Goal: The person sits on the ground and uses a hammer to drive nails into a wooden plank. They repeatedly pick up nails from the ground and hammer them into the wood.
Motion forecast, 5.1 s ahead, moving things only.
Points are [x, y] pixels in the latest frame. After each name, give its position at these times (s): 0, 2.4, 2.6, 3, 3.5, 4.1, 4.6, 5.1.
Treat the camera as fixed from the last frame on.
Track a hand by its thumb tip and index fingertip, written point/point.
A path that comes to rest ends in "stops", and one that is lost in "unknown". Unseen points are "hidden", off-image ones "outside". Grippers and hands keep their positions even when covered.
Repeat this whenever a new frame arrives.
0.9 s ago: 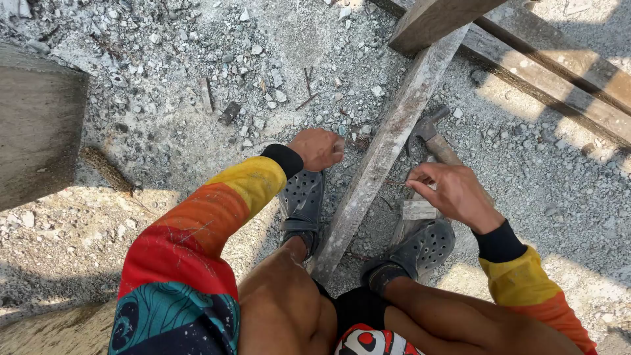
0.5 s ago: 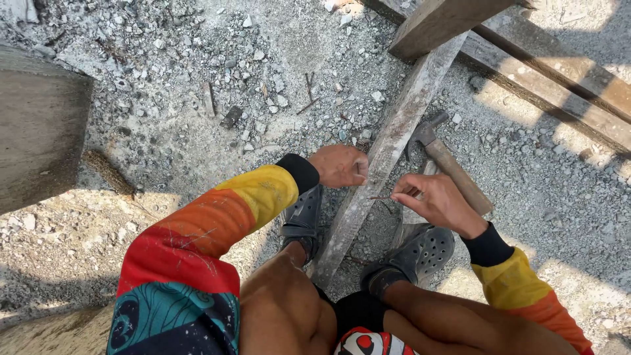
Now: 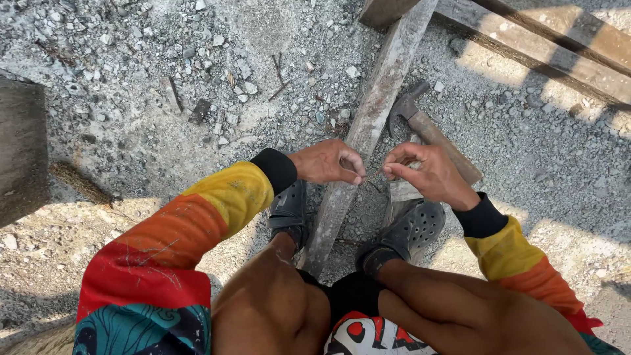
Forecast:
claw hammer with wooden handle: [418, 120] [398, 161] [407, 157] [418, 176] [408, 148] [395, 168] [427, 174] [405, 160]
bent rusty nail: [376, 177] [357, 116] [360, 114] [359, 114] [360, 117] [353, 123] stops
left hand: [360, 181]/[364, 178] [346, 120]/[333, 130] [346, 120]/[334, 129] [346, 119]/[334, 128] [347, 125]/[337, 129] [343, 129]/[334, 130] stops
right hand: [390, 167]/[388, 162] [399, 177]/[407, 178] [407, 178]/[409, 181] [404, 193]/[396, 185] [410, 177]/[399, 176] [398, 182]/[404, 181] [416, 195]/[405, 178] [407, 178]/[405, 174]

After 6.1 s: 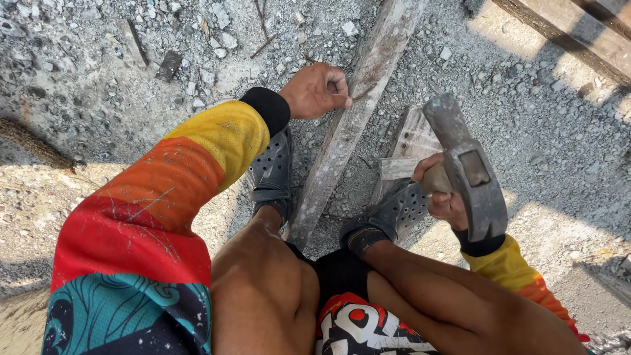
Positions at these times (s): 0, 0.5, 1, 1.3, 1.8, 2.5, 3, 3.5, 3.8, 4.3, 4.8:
claw hammer with wooden handle: [456, 174] [415, 138] [406, 141] [410, 136] [406, 151] [428, 154] [397, 142] [393, 147] [390, 147] [402, 141] [389, 143]
bent rusty nail: [362, 95] [363, 98] [361, 97] [360, 97] [359, 98] [359, 96] [354, 101] [354, 107] [348, 108] [354, 105] [352, 104]
left hand: [348, 104]/[337, 104] [350, 105]/[339, 107] [349, 105]/[338, 106] [345, 106]/[341, 106] [344, 106]/[340, 106] [344, 103]/[333, 105] [343, 109]/[338, 108] stops
right hand: [434, 185]/[429, 155] [418, 161]/[413, 161] [410, 162]/[405, 171] [412, 161]/[403, 169] [403, 172]/[396, 174] [416, 178]/[403, 159] [390, 175]/[397, 168] [384, 174]/[398, 169] [380, 175]/[394, 168] [392, 176]/[399, 162] [385, 172]/[397, 161]

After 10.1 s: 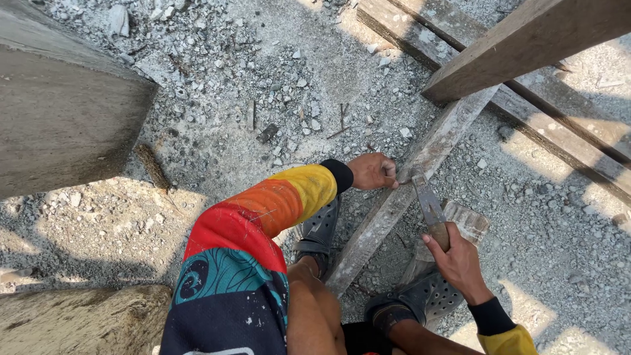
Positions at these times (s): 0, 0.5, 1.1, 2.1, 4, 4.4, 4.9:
claw hammer with wooden handle: [434, 218] [474, 236] [444, 208] [457, 214] [452, 237] [440, 215] [438, 217]
right hand: [426, 238]/[437, 233] [448, 253]/[440, 244] [436, 229]/[442, 227] [446, 238]/[443, 235] [437, 247]/[440, 243] [432, 232]/[446, 232] [428, 236]/[444, 233]

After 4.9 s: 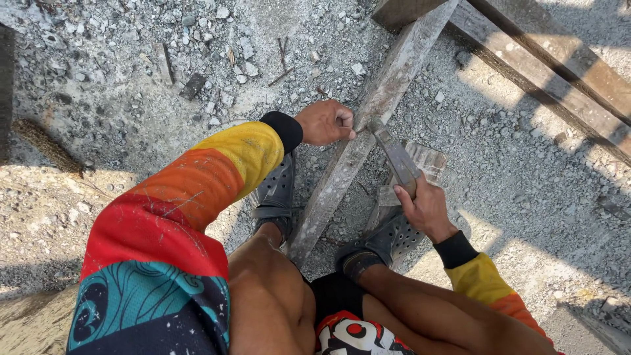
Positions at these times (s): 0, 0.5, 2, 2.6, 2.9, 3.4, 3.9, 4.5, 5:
claw hammer with wooden handle: [403, 170] [440, 187] [409, 169] [407, 167] [409, 165] [408, 164] [409, 165] [414, 155] [424, 148]
bent rusty nail: [361, 129] [362, 129] [350, 74] [354, 76] [362, 52] [365, 40] [366, 43] [373, 92] [369, 105]
left hand: [353, 138]/[345, 137] [351, 138]/[344, 138] [337, 81]/[339, 90] [340, 84]/[343, 92] [351, 63]/[353, 74] [354, 54]/[358, 66] [354, 57]/[358, 69] [359, 99]/[358, 111] [351, 108]/[347, 123]
right hand: [394, 190]/[409, 184] [411, 214]/[418, 193] [403, 188]/[405, 175] [402, 187]/[403, 178] [402, 186]/[404, 173] [402, 186]/[403, 178] [402, 185]/[403, 175] [410, 181]/[408, 181] [421, 174]/[414, 169]

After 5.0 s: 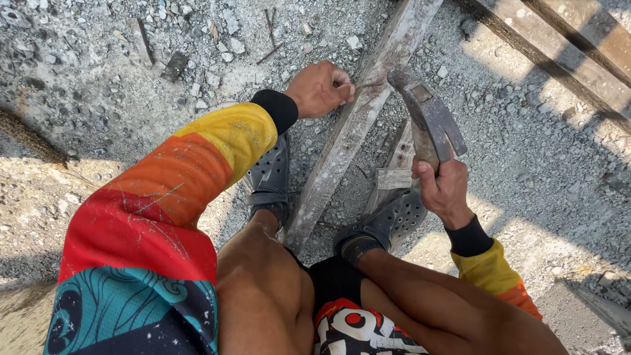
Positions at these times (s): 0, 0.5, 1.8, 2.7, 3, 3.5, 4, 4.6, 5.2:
claw hammer with wooden handle: [427, 133] [411, 132] [399, 155] [399, 153] [434, 188] [401, 160] [400, 151] [411, 139] [410, 140]
bent rusty nail: [369, 86] [366, 87] [355, 115] [355, 116] [359, 113] [355, 114] [358, 117] [344, 12] [340, 14]
left hand: [349, 90]/[345, 106] [352, 93]/[341, 107] [342, 116]/[328, 122] [342, 115]/[330, 126] [340, 115]/[331, 126] [342, 117]/[331, 127] [343, 117]/[334, 129] [343, 29]/[333, 48] [343, 26]/[328, 50]
right hand: [423, 161]/[416, 155] [408, 154]/[417, 154] [397, 178]/[407, 171] [402, 180]/[407, 177] [420, 199]/[406, 191] [397, 181]/[405, 182] [397, 174]/[402, 171] [412, 167]/[408, 170] [408, 168]/[406, 170]

